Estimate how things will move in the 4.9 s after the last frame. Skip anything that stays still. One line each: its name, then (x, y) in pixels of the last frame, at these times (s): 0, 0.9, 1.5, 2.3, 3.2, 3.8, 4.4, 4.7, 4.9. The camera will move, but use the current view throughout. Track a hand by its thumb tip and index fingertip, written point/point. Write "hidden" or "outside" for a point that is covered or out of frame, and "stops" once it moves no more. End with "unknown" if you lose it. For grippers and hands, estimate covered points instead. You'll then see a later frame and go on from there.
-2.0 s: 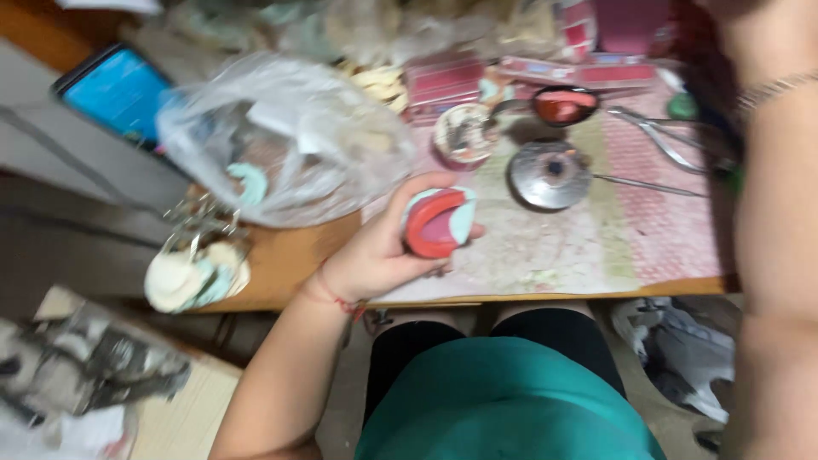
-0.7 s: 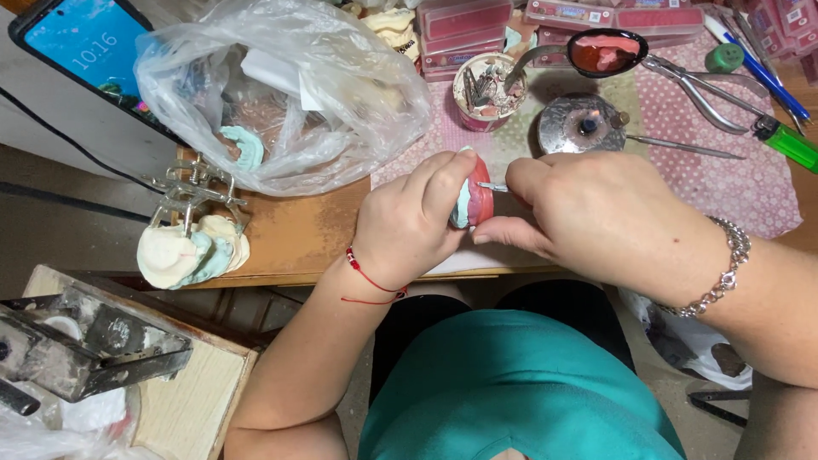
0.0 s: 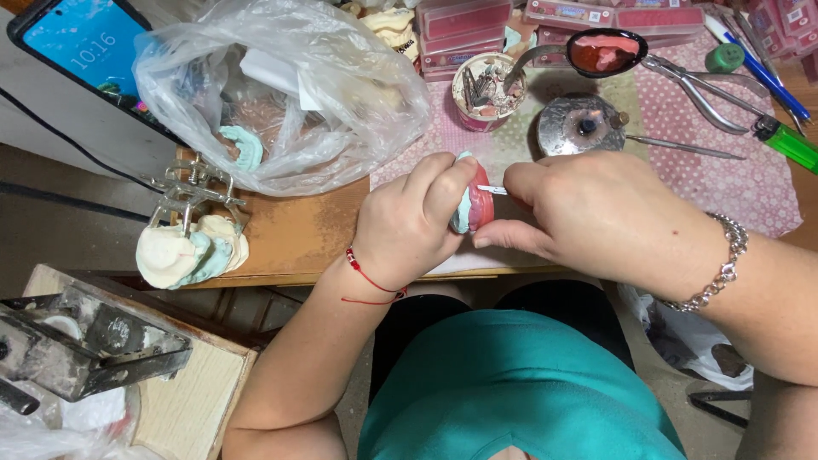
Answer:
dental cast with red wax rim: (473, 195) (470, 194) (470, 196) (468, 192) (468, 192) (464, 190) (448, 176) (444, 169) (432, 158)
flat metal scalpel: (498, 190) (495, 190) (496, 195) (493, 209) (494, 206) hidden hidden hidden hidden
left hand: (479, 210)/(470, 162) (477, 209)/(468, 162) (474, 207)/(467, 164) (451, 208)/(463, 161) (466, 206)/(461, 160) (463, 206)/(457, 158) (448, 205)/(437, 136) (444, 201)/(432, 129) (443, 193)/(414, 120)
right hand: (481, 241)/(538, 204) (479, 242)/(536, 203) (480, 240)/(537, 209) (476, 233)/(534, 218) (476, 233)/(536, 214) (472, 227)/(530, 220) (647, 18)/(710, 37) (637, 29)/(729, 41) (665, 16)/(727, 31)

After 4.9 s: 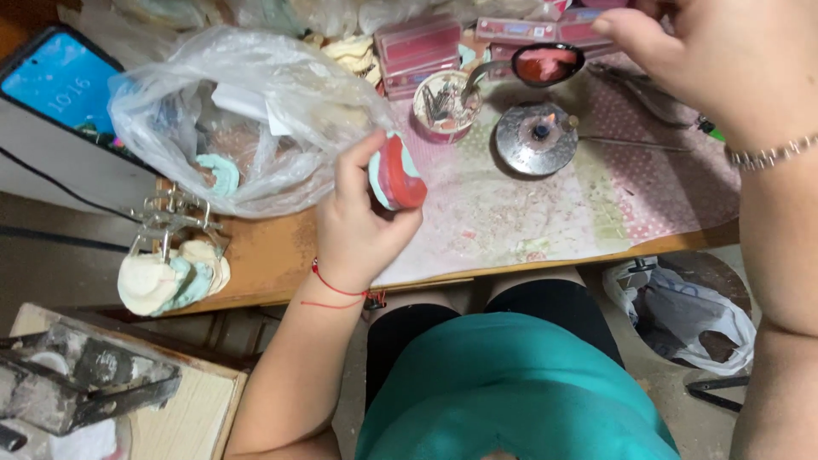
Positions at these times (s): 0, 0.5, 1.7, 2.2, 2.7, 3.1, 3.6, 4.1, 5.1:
dental cast with red wax rim: (396, 174) (387, 168) (397, 176) (480, 197) (449, 148) (438, 135) (499, 95) (495, 183) (482, 180)
flat metal scalpel: hidden (470, 244) (646, 87) (633, 116) (657, 115) stops
double-ended metal wax spatula: (630, 143) (630, 143) (630, 143) (630, 143) (636, 144) (637, 138) (662, 170) (647, 125) (619, 118)
left hand: (411, 206)/(376, 139) (406, 201)/(366, 135) (435, 218)/(386, 120) (509, 230)/(471, 148) (476, 207)/(427, 103) (476, 190)/(410, 72) (526, 158)/(493, 34) (487, 234)/(504, 148) (477, 224)/(489, 147)
right hand: (597, 32)/(653, 41) (477, 247)/(471, 232) (675, 88)/(665, 77) (642, 119)/(634, 110) (656, 153)/(653, 152) (655, 165)/(645, 153) (646, 158)/(649, 127) (629, 126)/(611, 120) (629, 115)/(601, 112)

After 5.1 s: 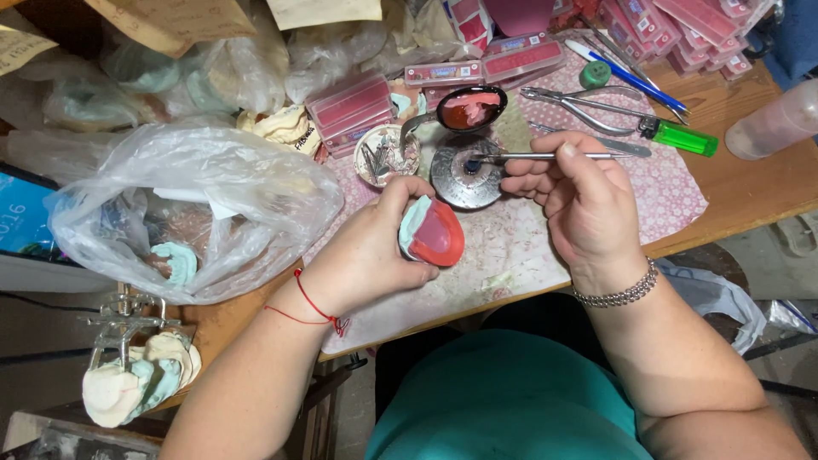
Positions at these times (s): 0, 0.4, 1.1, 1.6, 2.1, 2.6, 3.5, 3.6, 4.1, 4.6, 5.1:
dental cast with red wax rim: (431, 231) (435, 241) (438, 235) (444, 236) stops
double-ended metal wax spatula: (547, 156) (542, 157) (550, 159) (567, 129) (551, 127) (542, 198) (532, 208) (531, 217) (537, 214) (540, 215) (525, 224)
left hand: (433, 276)/(432, 198) (437, 284)/(436, 204) (445, 271)/(450, 193) (440, 278)/(452, 199) (445, 282)/(452, 209) (455, 288)/(453, 207) (451, 278)/(449, 202) stops
right hand: (560, 147)/(534, 145) (568, 148)/(537, 143) (565, 148)/(537, 148) (572, 122)/(554, 121) (563, 118)/(545, 118) (560, 195)/(543, 190) (546, 211)/(526, 204) (546, 216)/(525, 209) (554, 217)/(534, 210) (552, 227)/(530, 216) (540, 232)/(519, 224)

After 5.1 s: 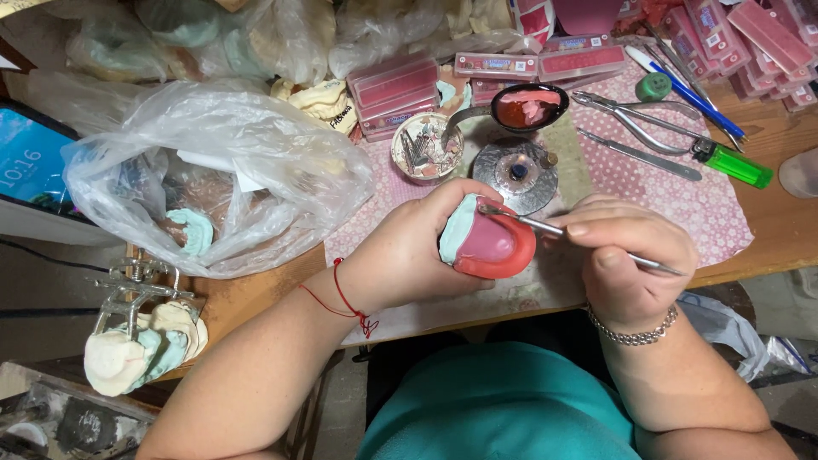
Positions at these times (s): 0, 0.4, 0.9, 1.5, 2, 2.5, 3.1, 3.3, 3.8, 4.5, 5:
dental cast with red wax rim: (487, 238) (487, 239) (483, 233) (473, 219) (455, 195) (437, 176) (449, 186) (448, 187) (450, 200) (452, 194) (452, 192)
double-ended metal wax spatula: (578, 236) (578, 231) (636, 186) (648, 185) (650, 180) (655, 162) (618, 150) (625, 149) (565, 219) (608, 183) (617, 183)
left hand: (487, 280)/(497, 204) (487, 281)/(496, 203) (481, 282)/(503, 193) (465, 262)/(473, 177) (470, 252)/(453, 142) (455, 236)/(431, 105) (437, 228)/(449, 120) (432, 232)/(452, 123) (431, 248)/(464, 139) (435, 242)/(463, 143) (438, 236)/(459, 138)
right hand: (600, 248)/(571, 236) (597, 248)/(569, 232) (673, 202)/(637, 177) (683, 196)/(648, 174) (686, 190)/(653, 171) (684, 164)/(657, 155) (628, 144)/(614, 138) (638, 145)/(622, 137) (587, 228)/(568, 211) (613, 173)/(597, 175) (617, 172)/(604, 170)

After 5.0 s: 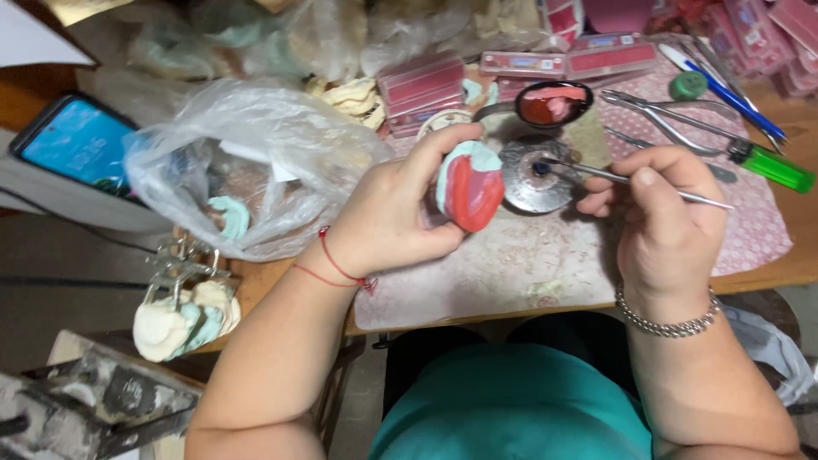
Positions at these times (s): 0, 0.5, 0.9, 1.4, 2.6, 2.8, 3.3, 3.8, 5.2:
dental cast with red wax rim: (469, 185) (467, 182) (466, 183) (471, 185) (473, 192) (475, 194) stops
double-ended metal wax spatula: (636, 181) (636, 184) (636, 184) (635, 184) (631, 188) (591, 222) (580, 232) (576, 237) (617, 208)
left hand: (454, 227)/(477, 133) (448, 227)/(474, 131) (449, 227)/(476, 131) (453, 226)/(481, 135) (452, 232)/(484, 141) (450, 235)/(486, 143) (451, 235)/(489, 145) (452, 237)/(489, 145) (444, 241)/(497, 151)
right hand: (636, 170)/(623, 168) (636, 172)/(621, 169) (635, 173)/(621, 169) (634, 172)/(618, 169) (622, 183)/(614, 175) (588, 224)/(573, 210) (580, 232)/(559, 222) (578, 235)/(559, 226) (622, 199)/(603, 198)

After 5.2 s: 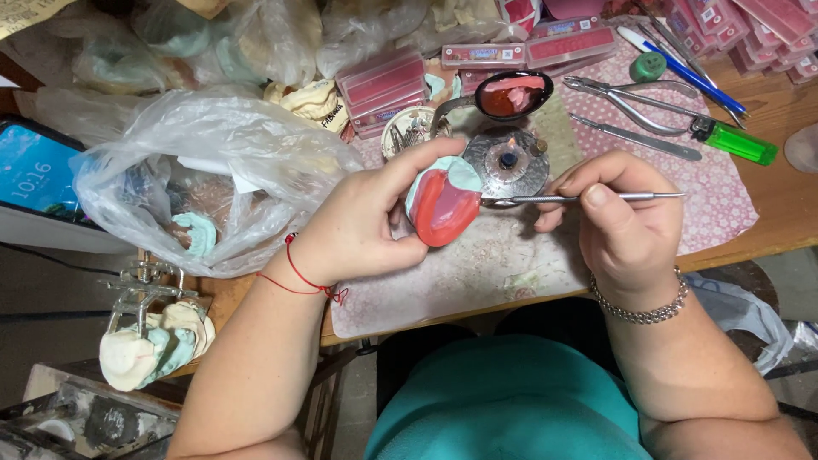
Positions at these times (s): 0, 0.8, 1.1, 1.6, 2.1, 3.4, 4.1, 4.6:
dental cast with red wax rim: (444, 201) (436, 183) (436, 184) (437, 182) (438, 186) stops
double-ended metal wax spatula: (583, 198) (642, 121) (634, 121) (601, 126) (588, 165) (548, 217) (542, 224) (545, 218)
left hand: (414, 245)/(460, 149) (424, 232)/(442, 133) (428, 232)/(443, 133) (421, 232)/(440, 124) (420, 231)/(443, 127) stops
right hand: (586, 189)/(570, 189) (640, 109)/(632, 108) (631, 111)/(629, 111) (607, 113)/(589, 111) (595, 161)/(575, 153) (554, 231)/(535, 219) (550, 233)/(532, 222) (556, 223)/(537, 210)

